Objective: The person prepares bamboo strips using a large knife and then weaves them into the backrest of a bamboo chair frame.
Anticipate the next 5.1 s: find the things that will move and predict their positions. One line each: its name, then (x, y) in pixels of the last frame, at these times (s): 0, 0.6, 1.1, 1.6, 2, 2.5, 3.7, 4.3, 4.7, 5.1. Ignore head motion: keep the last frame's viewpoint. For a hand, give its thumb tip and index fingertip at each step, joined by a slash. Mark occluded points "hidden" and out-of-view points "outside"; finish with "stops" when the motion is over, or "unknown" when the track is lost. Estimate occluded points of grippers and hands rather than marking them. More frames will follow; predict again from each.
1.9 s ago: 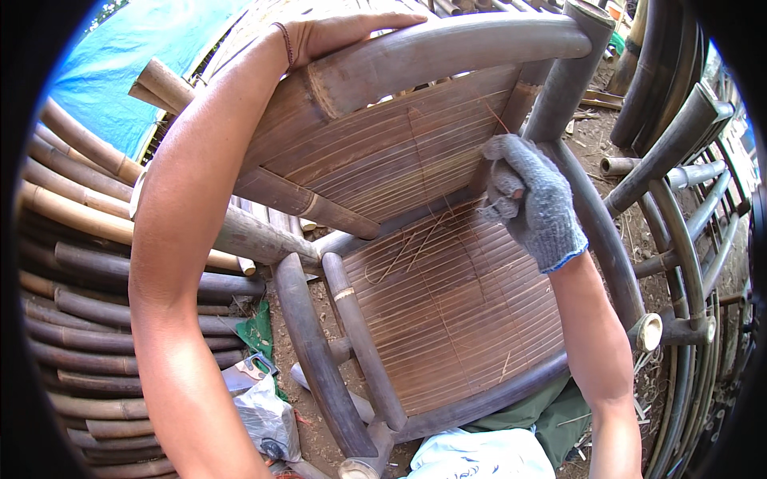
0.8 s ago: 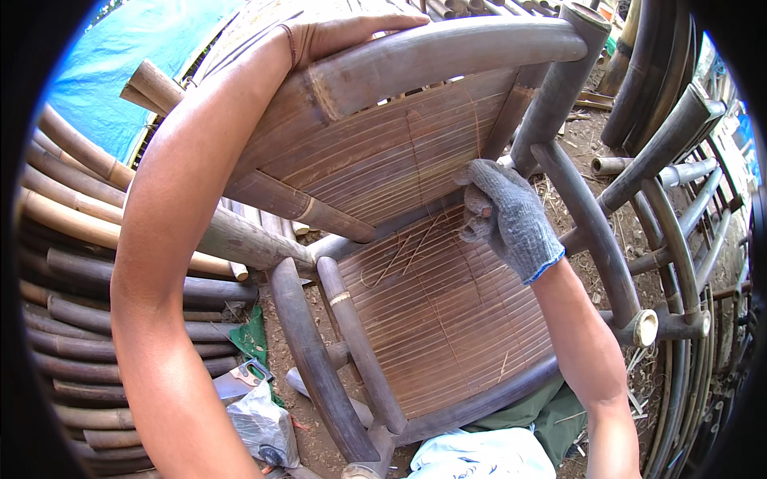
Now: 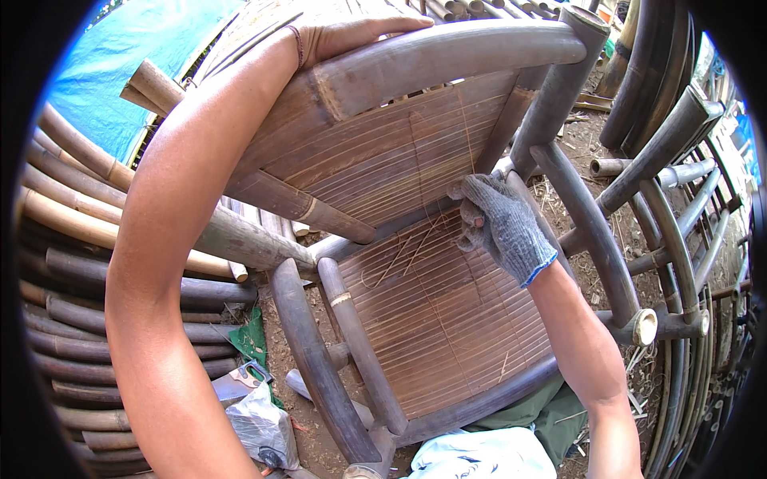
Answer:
thin reddish-brown binding strip: (471, 150) (479, 157) (473, 166) (472, 167) (475, 170) (462, 95) (478, 205) (596, 290) (523, 335) (553, 216)
left hand: (424, 25)/(431, 30) (430, 23)/(431, 31) (434, 24)/(427, 35) (430, 26)/(426, 47) (438, 23)/(425, 47) (433, 27)/(433, 35) (386, 115)/(383, 26) (681, 409)/(679, 404) (583, 344)/(581, 347) (472, 87)/(428, 57)
right hand: (464, 179)/(455, 196) (477, 184)/(463, 200) (474, 197)/(462, 214) (474, 203)/(465, 220) (466, 194)/(457, 210) (379, 116)/(416, 108) (583, 399)/(587, 397) (728, 354)/(722, 332) (595, 331)/(582, 322) (564, 247)/(561, 245)

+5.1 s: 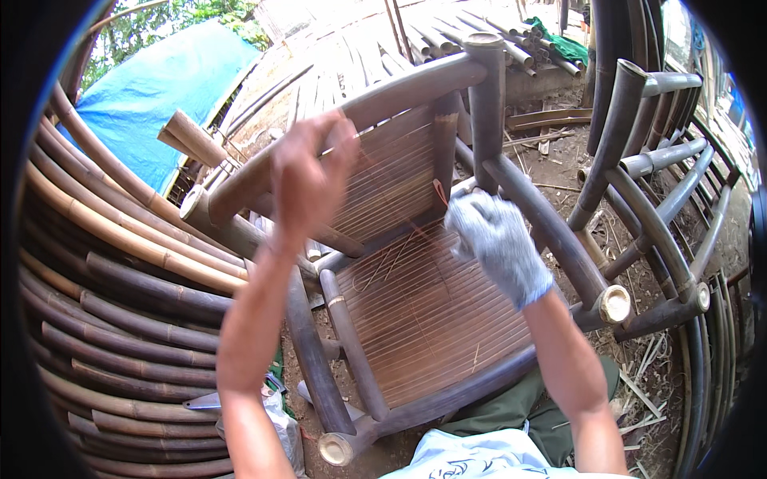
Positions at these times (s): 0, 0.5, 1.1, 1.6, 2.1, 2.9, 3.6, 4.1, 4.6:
thin reddish-brown binding strip: (439, 198) (393, 219) (393, 208) (393, 205) (385, 204) (384, 220) (379, 216) (349, 147) (349, 147)
left hand: (352, 130)/(339, 117) (379, 62)/(384, 91) (402, 81)/(386, 89) (358, 98)/(344, 102) (354, 107)/(341, 102) (351, 94)/(353, 117) (354, 97)/(350, 120) (355, 96)/(353, 104) (354, 96)/(357, 108)
right hand: (452, 219)/(456, 219) (384, 127)/(387, 142) (401, 155)/(409, 161) (399, 141)/(399, 152) (389, 138)/(388, 145) (402, 159)/(403, 163) (392, 168)/(392, 174) (328, 177)/(355, 155) (316, 171)/(330, 158)

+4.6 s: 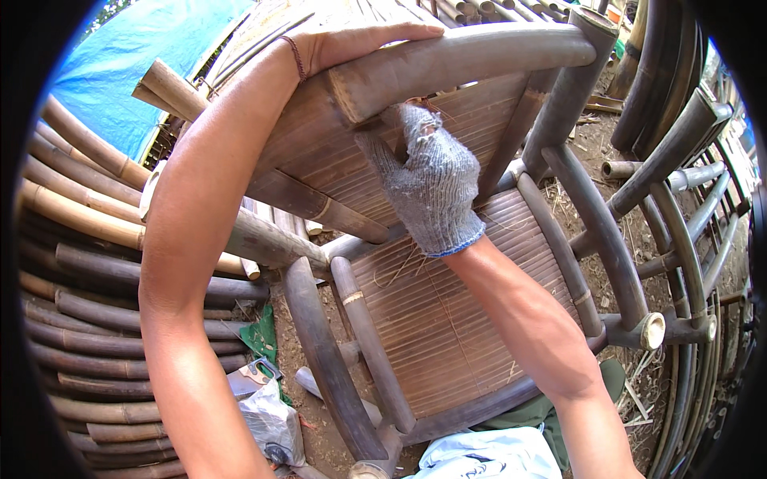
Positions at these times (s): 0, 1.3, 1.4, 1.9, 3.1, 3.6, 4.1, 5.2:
thin reddish-brown binding strip: (425, 108) (430, 98) (426, 101) (457, 112) (422, 124) hidden hidden hidden
left hand: (442, 35)/(424, 53) (383, 113)/(358, 54) (381, 114)/(353, 54) (392, 104)/(354, 53) (396, 112)/(365, 55) (387, 100)/(356, 48) (308, 109)/(287, 88) (333, 140)/(289, 91)
right hand: (367, 137)/(391, 120) (438, 102)/(447, 96) (433, 103)/(443, 94) (516, 108)/(489, 112) (436, 160)/(436, 158) (503, 198)/(501, 182) (588, 437)/(593, 440) (732, 340)/(727, 322)

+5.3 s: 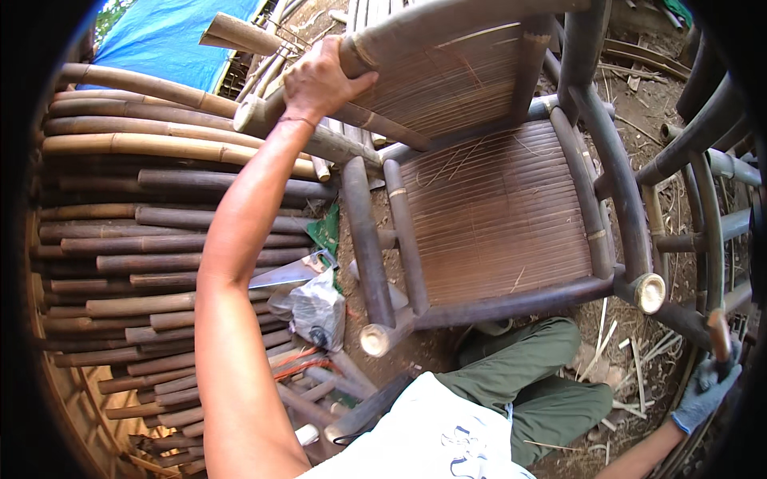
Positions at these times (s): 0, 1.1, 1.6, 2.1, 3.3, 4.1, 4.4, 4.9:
large knife with wooden handle: (721, 357) (510, 403) (412, 251) (389, 194) (574, 228) (561, 229) stops
left hand: (373, 74)/(336, 43) (372, 82)/(372, 48) (454, 39)/outside (454, 32)/outside outside (438, 48)/(488, 36) outside/(424, 7) (409, 30)/(445, 9)
right hand: (732, 365)/(734, 340) (532, 393)/(521, 371) (426, 211)/(425, 188) (404, 152)/(405, 131) (555, 258)/(579, 263) (469, 89)/(500, 77) (489, 84)/(521, 77) (365, 91)/(383, 85)

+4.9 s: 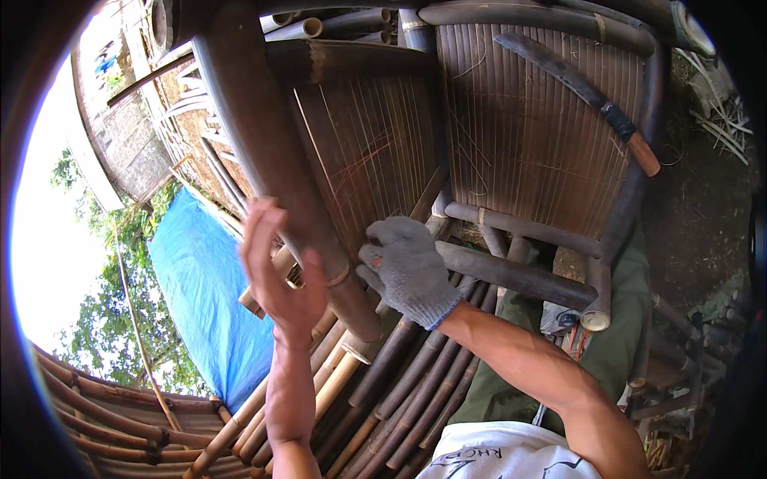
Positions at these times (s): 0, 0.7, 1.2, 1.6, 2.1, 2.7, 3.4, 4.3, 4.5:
thin reddish-brown binding strip: (360, 165) (351, 184) (389, 211) (360, 218) (366, 225) (384, 202) (382, 306) (397, 309) (391, 302)
left hand: (315, 249)/(286, 206) (368, 279)/(362, 287) (370, 238)/(354, 254) (285, 125)/(270, 168) (337, 238)/(268, 218) (337, 279)/(302, 255) (392, 374)/(400, 396) (400, 379)/(401, 384) (369, 383)/(377, 375)
right hand: (373, 269)/(370, 252) (383, 175)/(382, 136) (431, 218)/(428, 227) (425, 197)/(406, 192) (405, 250)/(416, 243) (414, 215)/(412, 183) (378, 205)/(373, 131) (361, 255)/(317, 239) (372, 254)/(334, 246)

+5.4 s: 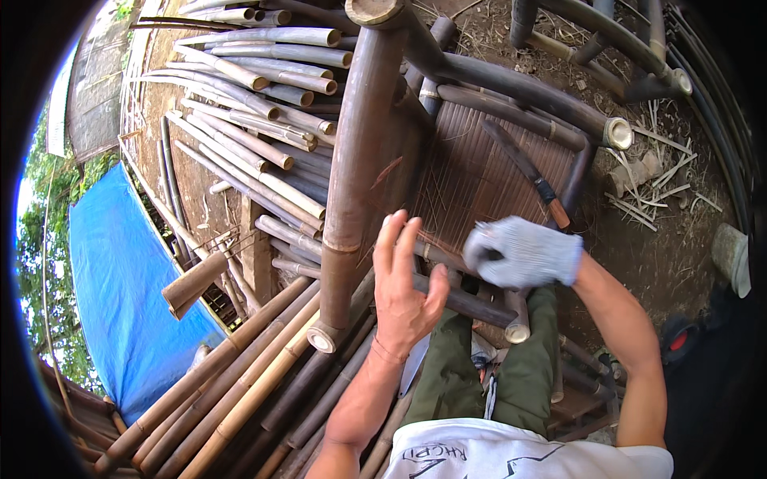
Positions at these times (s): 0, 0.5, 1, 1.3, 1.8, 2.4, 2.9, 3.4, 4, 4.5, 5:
thin reddish-brown binding strip: (389, 171) (456, 273) (474, 263) (391, 229) (385, 240) (526, 233) (503, 239) (415, 189) (381, 195) (375, 197) (380, 192)
left hand: (435, 267)/(413, 221) (565, 378)/(565, 369) (362, 222)/(312, 182) (359, 225)/(313, 185) (356, 222)/(312, 183) (614, 259)/(612, 241) (564, 268)/(557, 270) (268, 168)/(287, 161) (268, 147)/(302, 146) (268, 150)/(302, 145) (349, 196)/(359, 180)
right hand: (485, 264)/(481, 260) (478, 256)/(460, 264) (412, 168)/(413, 168) (404, 239)/(417, 237) (400, 256)/(407, 260) (664, 242)/(654, 250) (581, 237)/(563, 241) (434, 239)/(431, 238) (396, 247)/(401, 244) (387, 230)/(396, 227) (395, 216)/(400, 210)

